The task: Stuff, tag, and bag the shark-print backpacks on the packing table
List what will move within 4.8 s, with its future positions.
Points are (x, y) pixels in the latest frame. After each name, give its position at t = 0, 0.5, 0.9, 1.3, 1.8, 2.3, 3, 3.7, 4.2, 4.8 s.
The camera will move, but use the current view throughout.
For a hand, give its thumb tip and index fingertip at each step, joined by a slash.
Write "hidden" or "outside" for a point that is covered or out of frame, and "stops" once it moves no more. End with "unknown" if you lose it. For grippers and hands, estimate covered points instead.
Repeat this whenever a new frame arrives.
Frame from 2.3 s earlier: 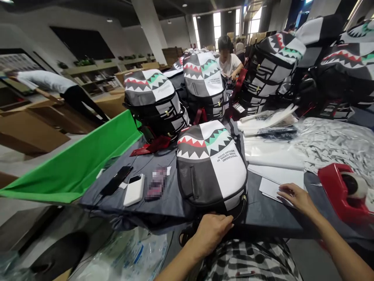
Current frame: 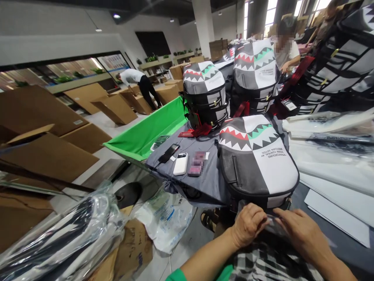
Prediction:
shark-print backpack: (258, 161) (258, 161) (258, 161) (258, 163) (259, 163) (264, 152) (265, 154) (260, 161) (256, 160) (257, 163)
translucent white wrapping sheet: (271, 224) (282, 214) (281, 212) (275, 217) (273, 218) (277, 201) (280, 192) (270, 205) (267, 212) (272, 220)
left hand: (270, 221)/(267, 217) (268, 221)/(271, 219) (271, 221)/(268, 219) (264, 220)/(265, 218) (266, 223)/(257, 219) (258, 208)/(253, 192) (254, 188)/(250, 192) (254, 206)/(251, 210) (260, 215)/(256, 206) (261, 223)/(260, 222)
right hand: (282, 219)/(279, 214) (295, 199)/(295, 202) (296, 211)/(291, 205) (290, 213)/(283, 212) (290, 209)/(288, 217) (293, 189)/(301, 190) (296, 188)/(298, 192) (288, 199)/(280, 202) (284, 206)/(278, 210) (282, 206)/(283, 216)

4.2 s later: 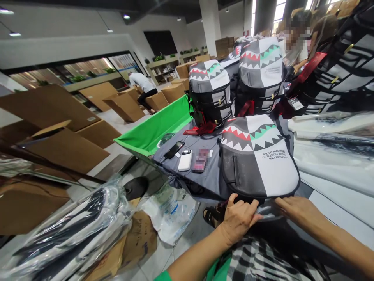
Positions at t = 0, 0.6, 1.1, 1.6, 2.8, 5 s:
translucent white wrapping sheet: (267, 209) (272, 218) (275, 216) (279, 217) (282, 213) (284, 207)
left hand: (260, 212)/(256, 203) (261, 220)/(260, 219) (263, 223)/(261, 218) (259, 228)/(263, 225) (271, 217)/(270, 212) (286, 210)/(284, 217)
right hand: (285, 205)/(278, 208) (283, 204)/(283, 214) (287, 201)/(292, 210) (302, 203)/(300, 210) (295, 198)/(289, 202) (283, 200)/(285, 204)

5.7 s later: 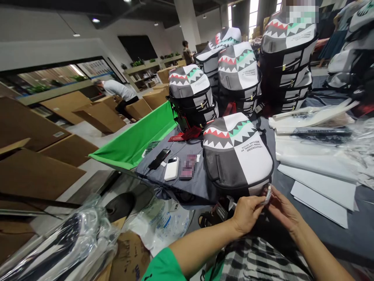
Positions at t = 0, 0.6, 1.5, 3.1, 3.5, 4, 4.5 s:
translucent white wrapping sheet: (268, 196) (268, 188) (255, 203) (250, 206) (252, 207) (273, 194) (270, 199)
left hand: (265, 206)/(273, 201) (261, 199)/(269, 192) (237, 198)/(234, 197) (234, 196)/(230, 200) (234, 197)/(233, 203) (275, 200)/(263, 212) (267, 206)/(271, 213)
right hand: (269, 185)/(267, 187) (265, 198)/(257, 196) (264, 195)/(261, 198) (262, 198)/(260, 201) (262, 199)/(262, 202) (268, 199)/(264, 202) (279, 187)/(272, 189)

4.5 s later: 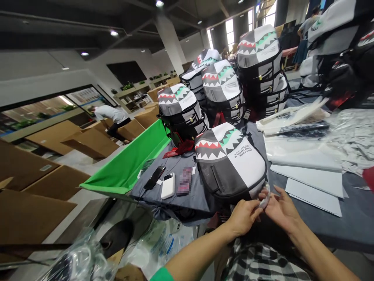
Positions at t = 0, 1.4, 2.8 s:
left hand: (263, 207)/(268, 214) (264, 203)/(264, 207) (263, 206)/(268, 205)
right hand: (271, 186)/(266, 190) outside (262, 207)/(261, 211)

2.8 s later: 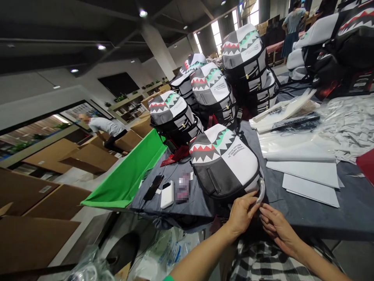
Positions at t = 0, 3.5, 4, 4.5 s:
shark-print backpack: (224, 165) hidden hidden (239, 166)
translucent white wrapping sheet: (261, 192) hidden hidden (234, 209)

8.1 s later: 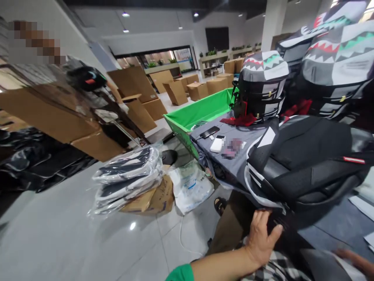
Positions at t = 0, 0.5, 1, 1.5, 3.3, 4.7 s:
translucent white wrapping sheet: hidden (323, 265) (307, 245) (289, 222) (282, 223) (287, 223)
left hand: (282, 226)/(275, 210) (295, 220)/(289, 231) (297, 245)/(293, 248) (284, 204)/(284, 205) (270, 210)/(269, 211) (284, 215)/(278, 210)

